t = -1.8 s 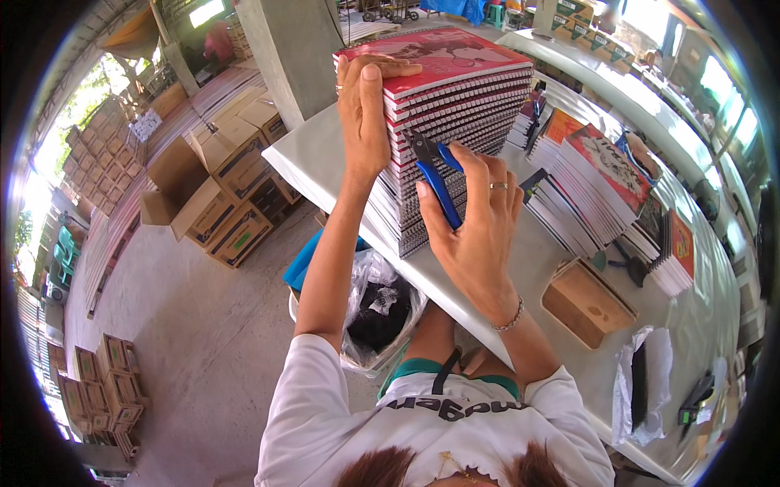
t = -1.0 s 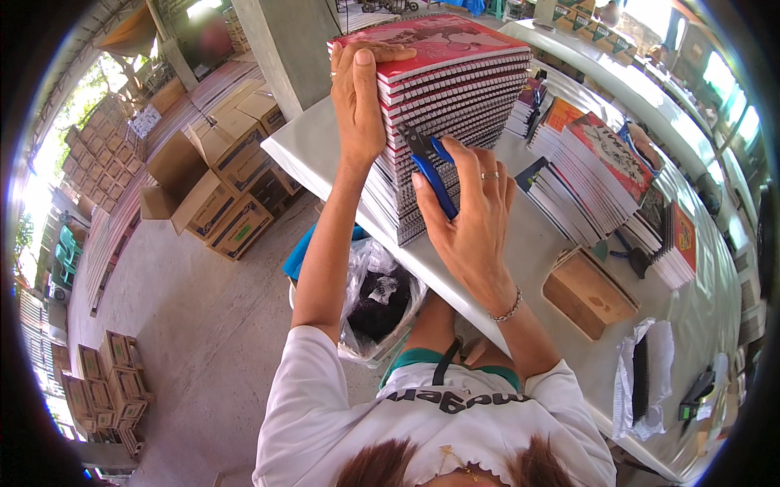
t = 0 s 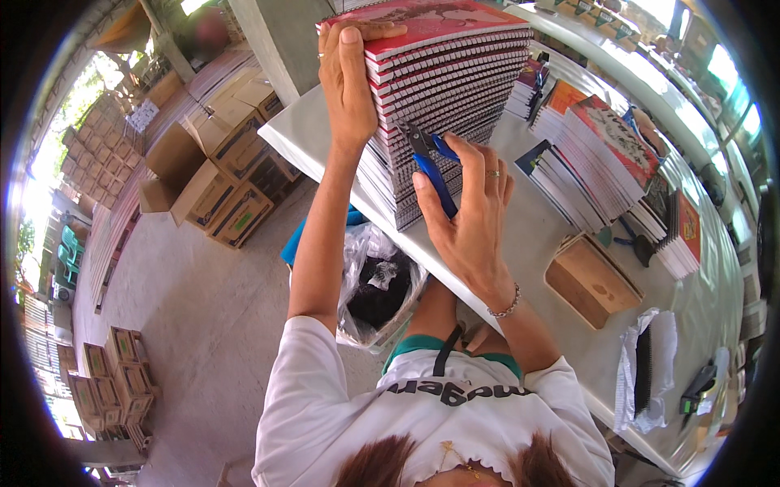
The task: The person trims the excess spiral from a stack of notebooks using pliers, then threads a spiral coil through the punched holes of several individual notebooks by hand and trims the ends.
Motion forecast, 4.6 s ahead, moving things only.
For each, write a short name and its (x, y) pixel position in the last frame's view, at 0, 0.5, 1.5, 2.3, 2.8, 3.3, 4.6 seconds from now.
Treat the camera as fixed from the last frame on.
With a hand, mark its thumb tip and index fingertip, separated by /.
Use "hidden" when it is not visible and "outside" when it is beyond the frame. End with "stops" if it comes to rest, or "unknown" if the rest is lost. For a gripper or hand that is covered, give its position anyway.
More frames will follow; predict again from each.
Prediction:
blue-handled cutting pliers: (427, 153) (420, 149) (427, 166) (414, 173) (426, 179) (420, 185) (415, 186)
left hand: (343, 33)/(394, 34) (344, 33)/(390, 30) (336, 28)/(386, 31) (332, 28)/(380, 25) (330, 25)/(381, 23) (331, 24)/(381, 24) (318, 33)/(346, 8)
right hand: (416, 179)/(446, 141) (412, 176)/(441, 139) (412, 188)/(431, 163) (405, 193)/(435, 157) (412, 196)/(435, 169) (410, 193)/(412, 195) (399, 203)/(431, 174)

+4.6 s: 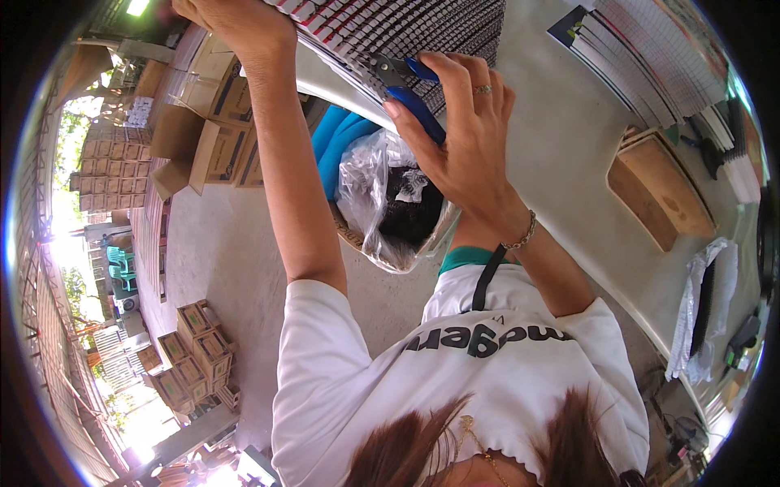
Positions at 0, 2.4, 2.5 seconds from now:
blue-handled cutting pliers: (406, 83) (412, 104) (405, 104)
right hand: (391, 111)/(426, 60) (395, 128)/(426, 83) (395, 123)/(425, 83)

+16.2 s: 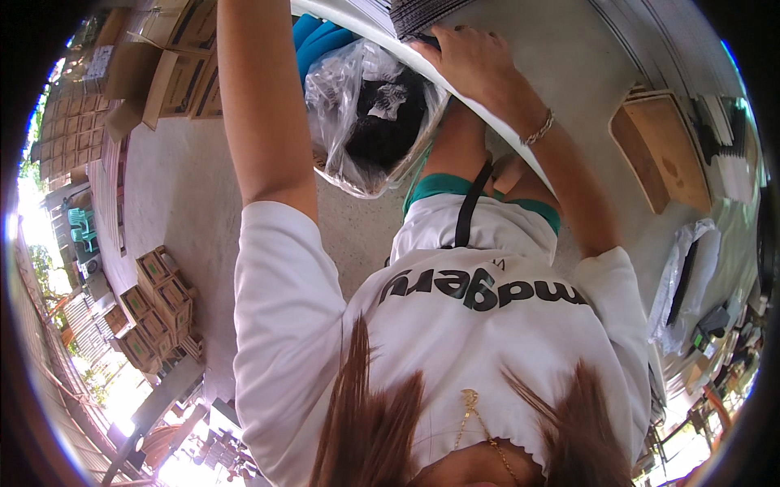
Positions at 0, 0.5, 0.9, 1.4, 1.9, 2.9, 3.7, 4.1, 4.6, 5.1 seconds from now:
blue-handled cutting pliers: (425, 43) (427, 49) (422, 48) (420, 40) (422, 47) hidden (656, 199) (652, 197) stops
right hand: (410, 51)/(439, 42) (416, 53)/(436, 33) (411, 53)/(430, 36) (410, 51)/(443, 53) (411, 52)/(432, 36) (604, 137)/(600, 140) (651, 192)/(668, 194) (644, 191)/(662, 192) stops

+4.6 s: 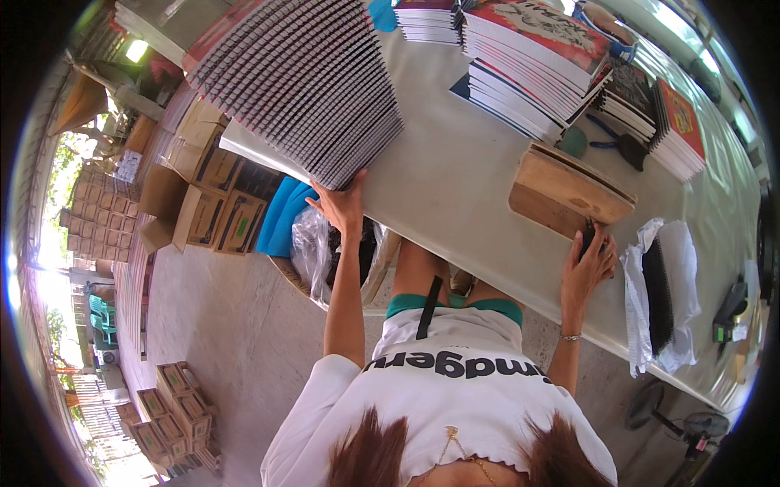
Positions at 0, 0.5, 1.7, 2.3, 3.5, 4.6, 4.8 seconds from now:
tall stack of red spiral notebooks: (307, 83) (307, 83) (316, 77) (315, 52) (331, 17) (345, 9) (345, 9)
wooden notebook holder: (569, 192) (569, 192) (569, 192) (569, 192) (569, 192) (590, 187) (641, 169)
left hand: (367, 171)/(310, 171) (367, 168)/(311, 167) (368, 165)/(312, 169) (365, 130)/(312, 135) (366, 89)/(319, 94) (486, 190)/(486, 163) (553, 251)/(571, 221)
right hand: (579, 236)/(598, 225) (579, 234)/(598, 225) (352, 148)/(388, 129) (349, 113)/(381, 103) (413, 115)/(409, 99) (607, 201)/(611, 177) (648, 212)/(652, 191)

